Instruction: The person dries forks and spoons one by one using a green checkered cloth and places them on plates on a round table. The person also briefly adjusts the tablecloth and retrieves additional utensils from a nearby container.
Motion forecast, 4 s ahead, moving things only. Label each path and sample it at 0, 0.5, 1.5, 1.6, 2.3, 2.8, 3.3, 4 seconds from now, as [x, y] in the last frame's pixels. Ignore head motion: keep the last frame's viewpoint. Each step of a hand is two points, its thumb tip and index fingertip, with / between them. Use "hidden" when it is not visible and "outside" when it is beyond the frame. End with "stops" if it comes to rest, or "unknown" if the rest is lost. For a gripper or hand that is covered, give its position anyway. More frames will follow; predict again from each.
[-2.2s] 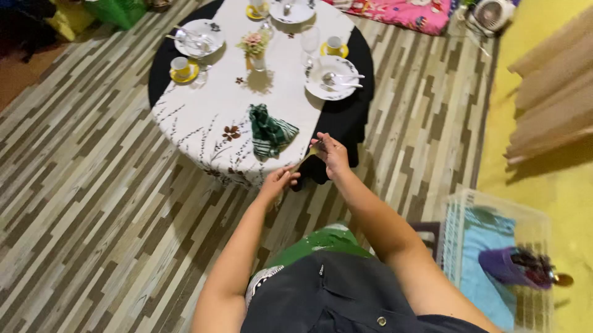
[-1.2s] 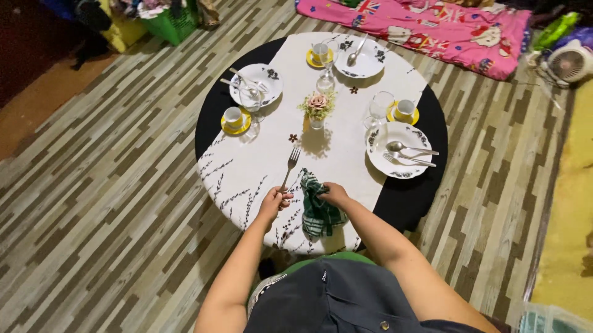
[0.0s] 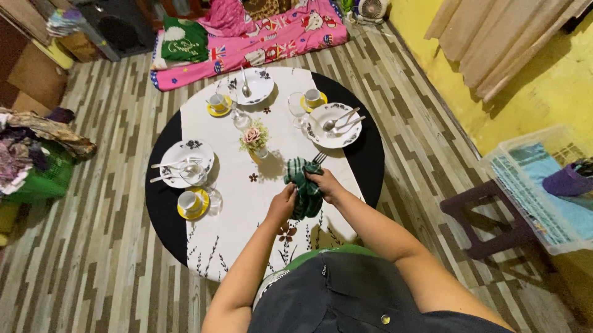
metal fork: [307, 173] [303, 168] [296, 155] stops
green checkered cloth: [304, 188] [314, 166] [298, 171] [304, 164] [306, 155] [302, 171] [299, 174] [299, 180]
left hand: [296, 189]/[297, 186] [292, 185]/[297, 187] [289, 176]/[292, 176] [290, 177]/[293, 177] [292, 176]/[296, 179] [294, 176]/[298, 177] [291, 177]/[297, 179] [289, 176]/[294, 176]
right hand: [303, 172]/[304, 171] [312, 149]/[316, 145] [293, 149]/[297, 147] [300, 140]/[306, 139] [304, 134]/[311, 131] [297, 148]/[304, 146] [297, 151]/[302, 151] [296, 157]/[300, 156]

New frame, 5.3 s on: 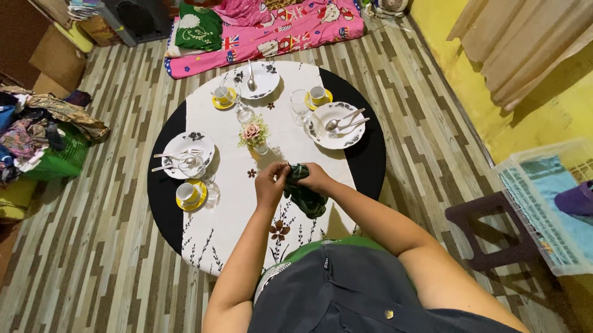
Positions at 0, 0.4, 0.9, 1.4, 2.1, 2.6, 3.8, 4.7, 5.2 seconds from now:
metal fork: [289, 170] [274, 172] [295, 157] [312, 146] [304, 151] [282, 173] [295, 153] [302, 165] [305, 161]
green checkered cloth: [305, 191] [303, 193] [318, 160] [308, 174] [307, 184] [310, 195] [296, 174] [310, 167] [310, 176]
left hand: [289, 167]/[287, 168] [260, 159]/[260, 160] [273, 173]/[270, 174] [301, 179]/[298, 179] [304, 187]/[297, 183] [281, 165]/[281, 163] [293, 179]/[295, 183] [299, 183]/[302, 183] [299, 185]/[302, 186]
right hand: [295, 184]/[292, 176] [294, 189]/[290, 182] [316, 144]/[322, 137] [301, 156]/[307, 149] [298, 168]/[302, 160] [301, 189]/[294, 182] [290, 164]/[295, 157] [304, 146]/[310, 141] [306, 148]/[311, 145]

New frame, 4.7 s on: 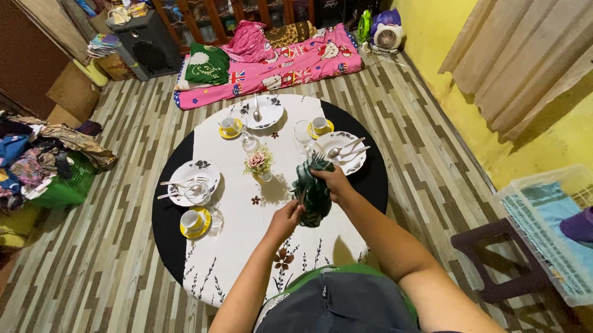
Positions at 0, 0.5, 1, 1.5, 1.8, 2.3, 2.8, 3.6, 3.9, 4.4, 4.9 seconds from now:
green checkered cloth: [313, 191] [312, 200] [310, 203] [308, 207] [310, 198] [313, 192] [315, 190] [314, 207] [320, 198] [325, 194] [326, 193]
left hand: [302, 207]/[305, 207] [302, 208]/[305, 210] [299, 207]/[304, 211] [299, 208]/[304, 212] [298, 207]/[305, 211] [300, 209]/[305, 214] [300, 207]/[305, 214] [303, 213]/[308, 217] stops
right hand: [307, 171]/[312, 167] [309, 173]/[314, 170] [303, 177]/[308, 174] [302, 178]/[308, 174] [305, 177]/[311, 171] [310, 171]/[317, 167] [310, 169]/[318, 165] [311, 176]/[318, 174] [316, 177]/[321, 179] [322, 171]/[330, 168] [322, 168]/[331, 168]

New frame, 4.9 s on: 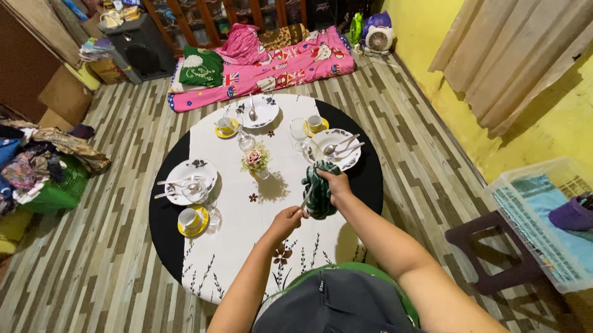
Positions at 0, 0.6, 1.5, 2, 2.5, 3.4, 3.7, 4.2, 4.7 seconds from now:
metal fork: [309, 191] [308, 190] [300, 187] [305, 191] [297, 191] [300, 181] [301, 189] [287, 193] [272, 200]
green checkered cloth: [321, 191] [318, 187] [303, 200] [315, 190] [308, 186] [301, 203] [312, 185] [304, 209] [296, 216]
left hand: [301, 211]/[306, 218] [301, 209]/[305, 215] [295, 205]/[301, 210] [298, 210]/[304, 216] [293, 208]/[299, 212] [292, 205]/[299, 208] [295, 207]/[302, 212] [275, 195]/[271, 189] [262, 193]/[261, 189]
right hand: [317, 166]/[325, 166] [313, 165]/[321, 163] [297, 180]/[304, 178] [310, 168]/[319, 166] [301, 164]/[309, 163] [298, 176]/[304, 173] [310, 168]/[318, 165] [291, 210]/[293, 201] [280, 213]/[282, 205]

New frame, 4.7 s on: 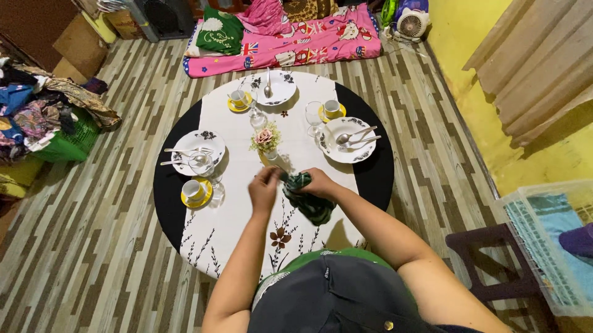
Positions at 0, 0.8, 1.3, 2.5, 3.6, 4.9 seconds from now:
metal fork: [287, 179] [305, 180] [309, 168] [308, 159] [322, 165] [302, 187]
green checkered cloth: [309, 198] [317, 170] [315, 198] [314, 183] [327, 176] [323, 199]
left hand: [278, 172]/[277, 168] [304, 203]/[300, 204] [302, 205]/[297, 200] [309, 187]/[308, 181] [315, 197]/[315, 189] [292, 179]/[292, 172]
right hand: [293, 193]/[296, 185] [312, 154]/[317, 148] [300, 190]/[304, 181] [305, 171]/[311, 165] [320, 155]/[328, 152] [306, 200]/[302, 189]

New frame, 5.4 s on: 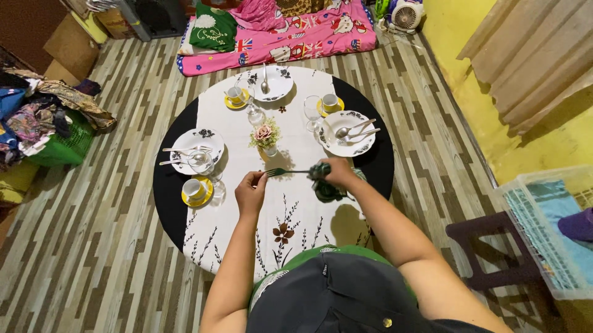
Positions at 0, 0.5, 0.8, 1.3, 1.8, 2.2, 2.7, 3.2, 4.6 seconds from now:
metal fork: [291, 171] [317, 162] [313, 159] [297, 178] [281, 172] [269, 167] [313, 169] [311, 172] [280, 172]
green checkered cloth: [332, 182] [316, 176] [314, 192] [326, 196] [325, 204] [310, 193] [314, 190] [317, 182] [303, 206]
left hand: [265, 176]/[264, 175] [304, 195]/[299, 192] [306, 191]/[304, 189] [296, 178]/[294, 172] [267, 167]/[267, 169] [255, 170]/[253, 172] [302, 197]/[302, 193] [307, 197]/[306, 193] [284, 175]/[283, 175]
right hand: [321, 181]/[316, 170] [313, 154]/[323, 148] [300, 172]/[309, 167] [310, 198]/[303, 187] [313, 192]/[313, 183] [312, 173]/[313, 173] [308, 169]/[312, 170] [311, 160]/[317, 160] [290, 197]/[291, 192]

